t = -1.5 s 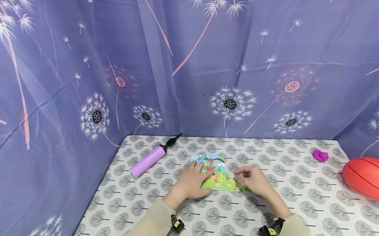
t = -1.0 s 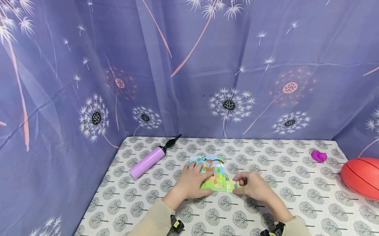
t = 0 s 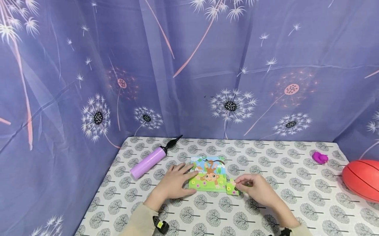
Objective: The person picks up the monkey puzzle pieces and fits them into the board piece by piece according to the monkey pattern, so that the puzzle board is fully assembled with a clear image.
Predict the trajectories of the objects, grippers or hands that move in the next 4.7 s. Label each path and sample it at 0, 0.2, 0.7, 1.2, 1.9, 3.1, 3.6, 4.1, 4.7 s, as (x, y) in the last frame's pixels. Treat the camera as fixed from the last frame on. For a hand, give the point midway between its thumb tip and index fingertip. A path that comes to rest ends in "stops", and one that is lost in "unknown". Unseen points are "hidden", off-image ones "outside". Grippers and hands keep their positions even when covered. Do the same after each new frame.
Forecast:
green puzzle piece with flowers: (232, 188) (227, 184) (209, 180) (200, 182) (197, 181) (198, 184) stops
right hand: (237, 185) (232, 182) (215, 178) (205, 179) (202, 178) (249, 184) (250, 189) (251, 189) (251, 186)

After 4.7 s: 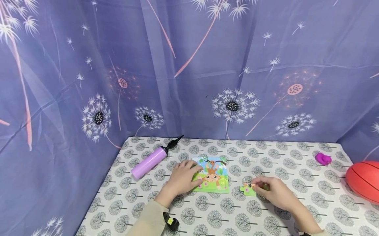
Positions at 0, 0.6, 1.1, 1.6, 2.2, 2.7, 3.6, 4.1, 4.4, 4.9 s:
green puzzle piece with pink flower: (249, 190) (225, 184) (212, 183) stops
green and orange puzzle piece: (266, 190) (266, 190) (266, 190) (266, 190) (266, 190) (266, 190) (265, 190) (261, 190) (261, 192) (246, 186)
right hand: (253, 187) (231, 180) (217, 180) (214, 180) (233, 175) (260, 180) (267, 191) (263, 193) (264, 195) (250, 183)

